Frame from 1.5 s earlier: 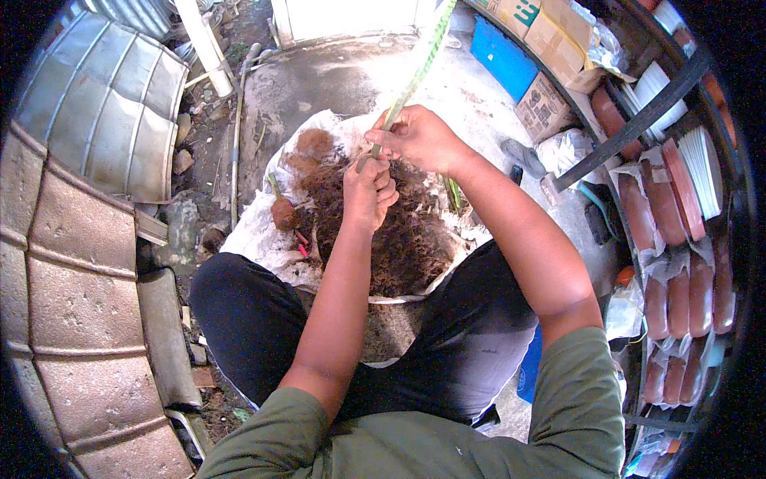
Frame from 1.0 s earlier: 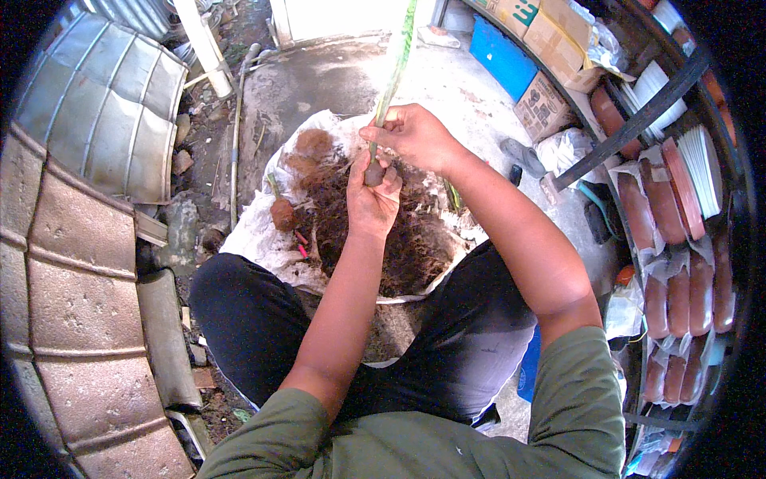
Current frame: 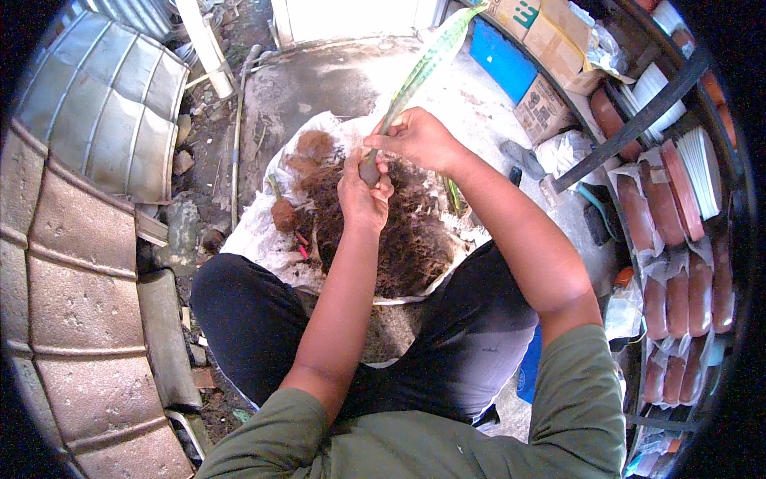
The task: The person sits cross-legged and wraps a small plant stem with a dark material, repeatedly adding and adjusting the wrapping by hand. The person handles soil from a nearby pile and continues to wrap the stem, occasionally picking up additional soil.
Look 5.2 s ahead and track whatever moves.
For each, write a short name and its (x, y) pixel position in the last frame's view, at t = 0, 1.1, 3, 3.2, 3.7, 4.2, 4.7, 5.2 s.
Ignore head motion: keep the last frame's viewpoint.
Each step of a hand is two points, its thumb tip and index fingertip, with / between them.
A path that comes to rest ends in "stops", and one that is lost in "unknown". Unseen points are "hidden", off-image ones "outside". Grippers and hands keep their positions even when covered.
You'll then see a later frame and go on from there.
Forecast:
long snake plant leaf with soil ball: (405, 95) (329, 101) (318, 112) (309, 105) (337, 85) (349, 85) (345, 85) (332, 83)
clump of dark wet soil: hidden hidden hidden (394, 173) (396, 153) (396, 146) (394, 151) (392, 152)
left hand: (354, 152)/(370, 155) (339, 165)/(351, 169) (320, 175)/(342, 171) (329, 166)/(343, 163) (349, 157)/(359, 149) (360, 162)/(369, 140) (365, 153)/(376, 141) (357, 150)/(376, 139)
right hand: (370, 145)/(371, 147) (352, 182)/(357, 156) (395, 210)/(401, 204) (390, 178)/(398, 171) (391, 158)/(386, 153) (387, 158)/(385, 151) (385, 162)/(391, 156) (386, 162)/(379, 149)

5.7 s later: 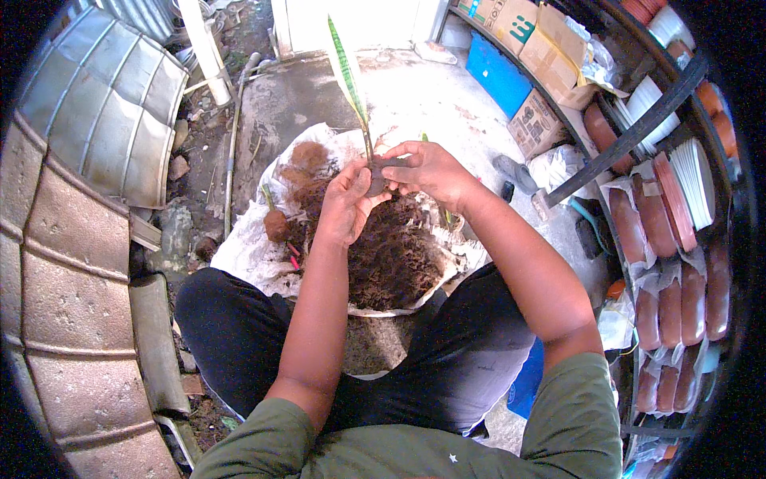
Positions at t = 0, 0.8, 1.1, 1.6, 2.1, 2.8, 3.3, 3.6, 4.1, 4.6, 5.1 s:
long snake plant leaf with soil ball: (357, 103) (361, 100) (351, 99) (331, 96) (311, 108) (387, 104) (398, 105) (398, 106) (396, 104) (388, 107) (378, 115)
clump of dark wet soil: (390, 164) (395, 168) (391, 173) (387, 183) hidden hidden hidden hidden hidden hidden hidden
left hand: (364, 167)/(379, 160) (365, 171)/(379, 164) (372, 171)/(379, 167) (373, 178)/(376, 169) (356, 189)/(369, 172) (386, 176)/(392, 177) (363, 175)/(376, 181) (355, 177)/(368, 175) (361, 174)/(379, 182) (363, 172)/(377, 172) (351, 191)/(366, 189)
right hand: (385, 173)/(383, 163) (388, 175)/(382, 168) (382, 184)/(381, 168) (383, 167)/(376, 168) (403, 159)/(402, 159) (380, 152)/(376, 151) (377, 154)/(373, 152) (375, 155)/(371, 153) (378, 164)/(368, 162) (374, 160)/(367, 160) (367, 167)/(362, 169)

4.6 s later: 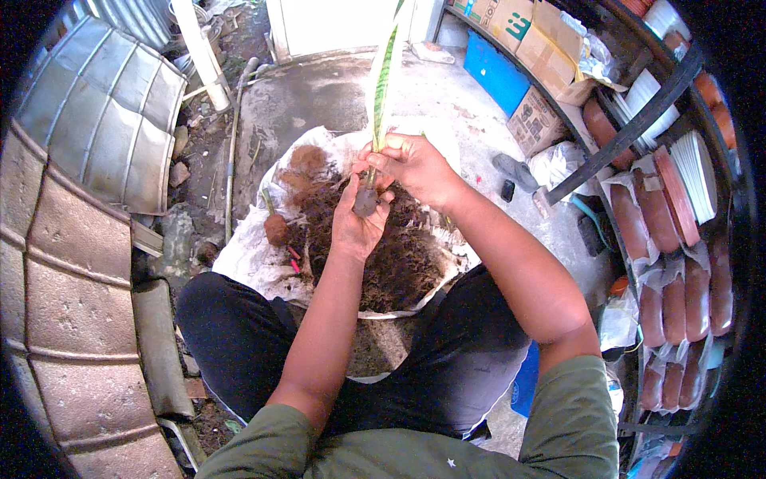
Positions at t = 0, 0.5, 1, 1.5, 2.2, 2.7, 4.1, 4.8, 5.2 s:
long snake plant leaf with soil ball: (379, 108) (370, 116) (330, 105) (335, 113) (331, 110) (322, 107) (347, 106) (389, 95) (399, 102)
left hand: (357, 175)/(371, 173) (346, 194)/(361, 191) (335, 184)/(351, 164) (333, 189)/(346, 168) (327, 190)/(341, 165) (314, 182)/(343, 169) (306, 170)/(343, 149) (337, 167)/(369, 161) (354, 171)/(372, 173)
right hand: (367, 162)/(360, 163) (359, 169)/(355, 172) (347, 172)/(342, 174) (341, 191)/(334, 190) (336, 207)/(333, 198) (328, 200)/(330, 196) (328, 196)/(329, 175) (358, 139)/(348, 163) (360, 137)/(356, 164)

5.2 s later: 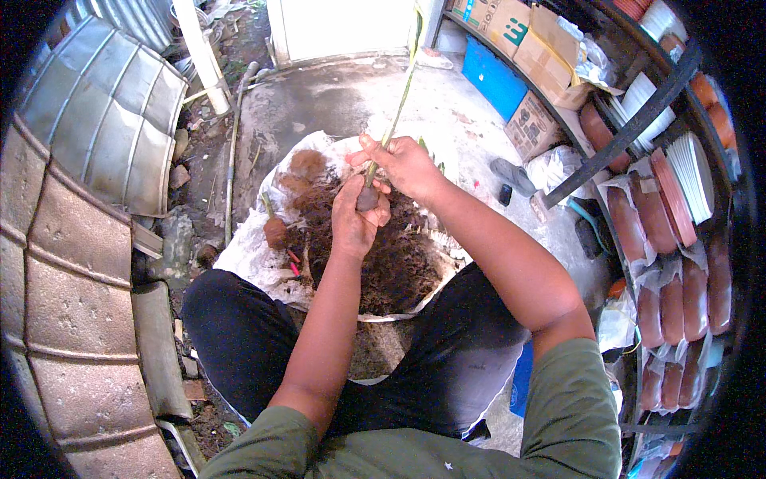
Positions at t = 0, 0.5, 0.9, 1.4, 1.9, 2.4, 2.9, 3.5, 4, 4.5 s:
long snake plant leaf with soil ball: (400, 108) (393, 105) (391, 106) (379, 113) (393, 117) (395, 122) (374, 106) (377, 110) (371, 108) (380, 115)
left hand: (355, 175)/(372, 177) (345, 177)/(357, 175) (351, 178)/(358, 173) (345, 181)/(358, 182) (334, 178)/(351, 180) (323, 184)/(348, 182) (338, 178)/(359, 174) (346, 176)/(359, 189) (347, 180)/(370, 185) (347, 179)/(359, 182)
right hand: (361, 142)/(357, 168) (355, 155)/(344, 176) (351, 158)/(342, 179) (343, 174)/(338, 189) (352, 156)/(350, 173) (341, 189)/(342, 182) (350, 181)/(359, 183) (352, 178)/(364, 188) (360, 175)/(370, 182) (353, 183)/(371, 191)

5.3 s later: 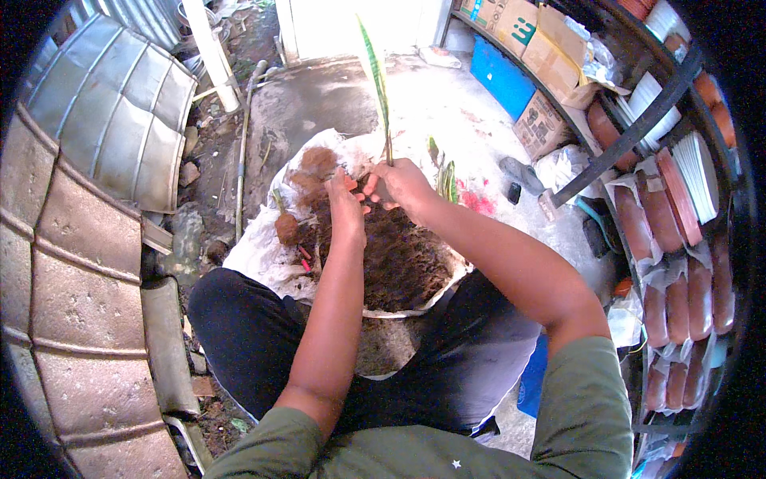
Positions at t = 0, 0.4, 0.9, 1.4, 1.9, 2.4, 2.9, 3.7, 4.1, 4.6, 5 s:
long snake plant leaf with soil ball: (383, 108) (373, 115) (367, 137) (348, 147) (347, 150) (342, 141) (341, 144) (330, 148) (336, 146) (328, 170) (326, 170)
left hand: (336, 166)/(351, 176) (328, 163)/(347, 171) (365, 178)/(354, 173) (365, 190)/(363, 185) (362, 191)/(361, 186) (359, 192)/(360, 187) (361, 190)/(364, 184) (362, 195)/(365, 187) (370, 193)/(373, 194) (337, 193)/(352, 199) (337, 191)/(352, 200)
right hand: (365, 162)/(369, 189) (359, 173)/(367, 199) (354, 216)/(360, 206) (354, 211)/(358, 213) (352, 207)/(357, 201) (350, 208)/(354, 220) (356, 203)/(364, 206) (355, 206)/(361, 217) (358, 211)/(359, 204) (395, 220)/(390, 221) (389, 237)/(392, 227)

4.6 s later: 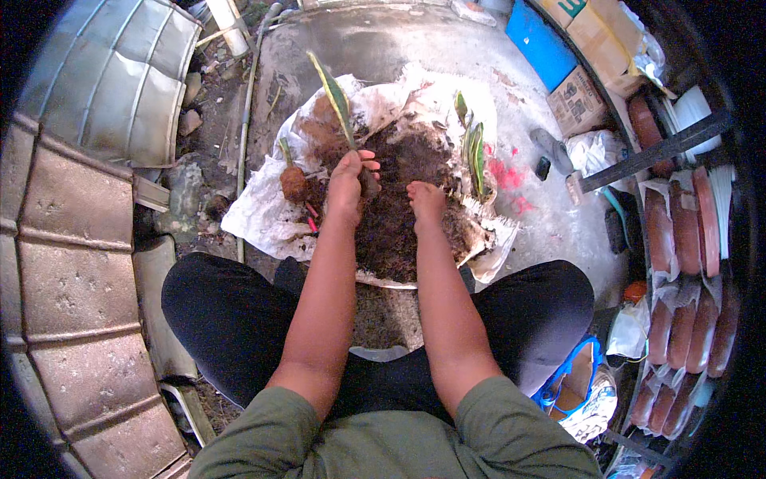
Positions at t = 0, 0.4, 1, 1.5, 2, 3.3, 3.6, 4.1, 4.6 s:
long snake plant leaf with soil ball: (345, 122) (343, 121) (357, 122) (338, 116) (336, 112) (373, 85) (383, 82) (367, 68) (368, 70)
clump of dark wet soil: hidden hidden hidden (400, 169) (408, 160) (403, 152) (404, 148) (402, 152) (381, 159)
left hand: (354, 149)/(371, 157) (354, 147)/(370, 157) (365, 149)/(382, 157) (357, 150)/(364, 143) (361, 147)/(365, 136) (367, 138)/(387, 129) (375, 140)/(390, 131) (367, 137)/(377, 126) (340, 138)/(369, 145)
right hand: (416, 182)/(410, 182) (407, 198)/(411, 188) (401, 197)/(406, 189) (396, 171)/(397, 161) (400, 157)/(401, 154) (393, 156)/(393, 149) (394, 150)/(394, 146) (393, 143)/(395, 142) (372, 168)/(375, 158)

